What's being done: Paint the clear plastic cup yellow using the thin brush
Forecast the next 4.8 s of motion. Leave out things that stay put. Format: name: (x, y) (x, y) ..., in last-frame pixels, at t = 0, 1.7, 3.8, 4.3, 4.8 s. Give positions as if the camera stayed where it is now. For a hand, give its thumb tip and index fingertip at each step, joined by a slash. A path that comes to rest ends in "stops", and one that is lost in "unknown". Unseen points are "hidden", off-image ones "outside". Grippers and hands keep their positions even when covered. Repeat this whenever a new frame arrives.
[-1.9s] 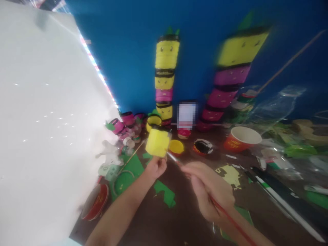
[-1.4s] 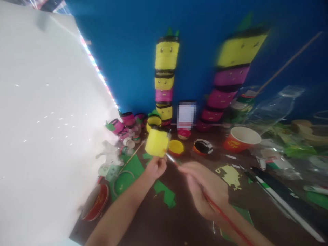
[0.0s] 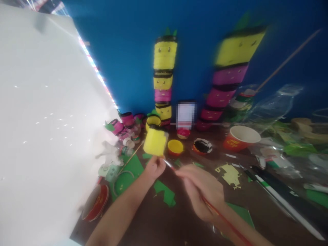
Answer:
thin red paintbrush: (204, 200) (212, 197) (215, 191) (214, 189) (211, 194)
right hand: (189, 177)/(179, 175) (196, 173)/(185, 169) (200, 171)/(190, 166) (197, 168)/(188, 160) (195, 172)/(184, 169)

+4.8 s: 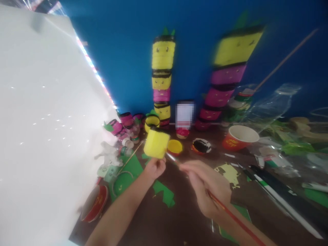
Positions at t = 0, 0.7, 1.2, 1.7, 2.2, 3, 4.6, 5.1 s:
right hand: (193, 171)/(183, 169) (190, 174)/(179, 174) (193, 170)/(184, 164) (188, 166)/(183, 159) (188, 168)/(182, 160) (193, 168)/(187, 162) (192, 170)/(183, 168) (190, 171)/(181, 170)

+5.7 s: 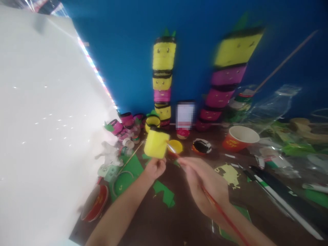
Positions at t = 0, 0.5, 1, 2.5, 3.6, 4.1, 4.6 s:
yellow-painted plastic cup with black rim: (157, 143) (159, 146) (162, 146) (161, 146) (152, 147) (164, 179) (170, 148)
thin red paintbrush: (206, 192) (207, 192) (207, 194) (214, 192) hidden (221, 196) (246, 206)
left hand: (160, 155)/(161, 150) (163, 156)/(162, 148) (164, 155)/(161, 147) (165, 158)/(162, 146) (161, 154)/(158, 157) unknown
right hand: (189, 170)/(179, 165) (191, 170)/(182, 162) (192, 174)/(181, 169) (199, 171)/(188, 165) unknown

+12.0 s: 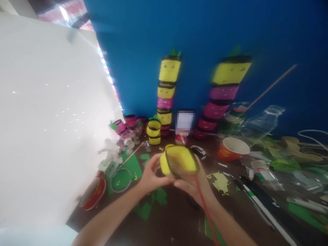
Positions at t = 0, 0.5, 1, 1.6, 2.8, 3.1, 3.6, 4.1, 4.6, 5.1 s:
yellow-painted plastic cup with black rim: (179, 163) (171, 157) (158, 151) (155, 148) stops
thin red paintbrush: (200, 190) (197, 184) (196, 186) (213, 148) (201, 150) (205, 150) (212, 157) (193, 179) (185, 183) (184, 182)
left hand: (174, 181)/(168, 155) (168, 172)/(165, 157) (157, 159)/(158, 154) (154, 157)/(153, 152) (152, 155)/(152, 153) (152, 155)/(152, 153) (153, 155)/(152, 153) (152, 155)/(153, 153) (152, 156)/(155, 154) (152, 158)/(156, 154)
right hand: (175, 181)/(183, 150) (177, 176)/(189, 149) (188, 183)/(181, 171) (182, 149)/(181, 150) (178, 150)/(177, 152) (181, 150)/(180, 153) (186, 149)/(184, 151) (179, 166)/(177, 166) (175, 167)/(170, 169) (175, 167)/(173, 168)

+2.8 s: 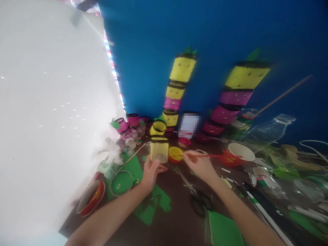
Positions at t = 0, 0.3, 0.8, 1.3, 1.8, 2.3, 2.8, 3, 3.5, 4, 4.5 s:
thin red paintbrush: (210, 156) (215, 156) (224, 164) (212, 191) (201, 194) (200, 193) (200, 194) (200, 194) (200, 194) (200, 194) (199, 197)
right hand: (185, 154)/(183, 156) (189, 154)/(187, 158) (195, 154)/(192, 156) (192, 174)/(192, 175) (188, 176)/(182, 177) (187, 175)/(187, 177) (188, 176)/(185, 179) (188, 175)/(184, 177) (188, 176)/(184, 179) (187, 177)/(185, 178) (185, 178)/(185, 181)

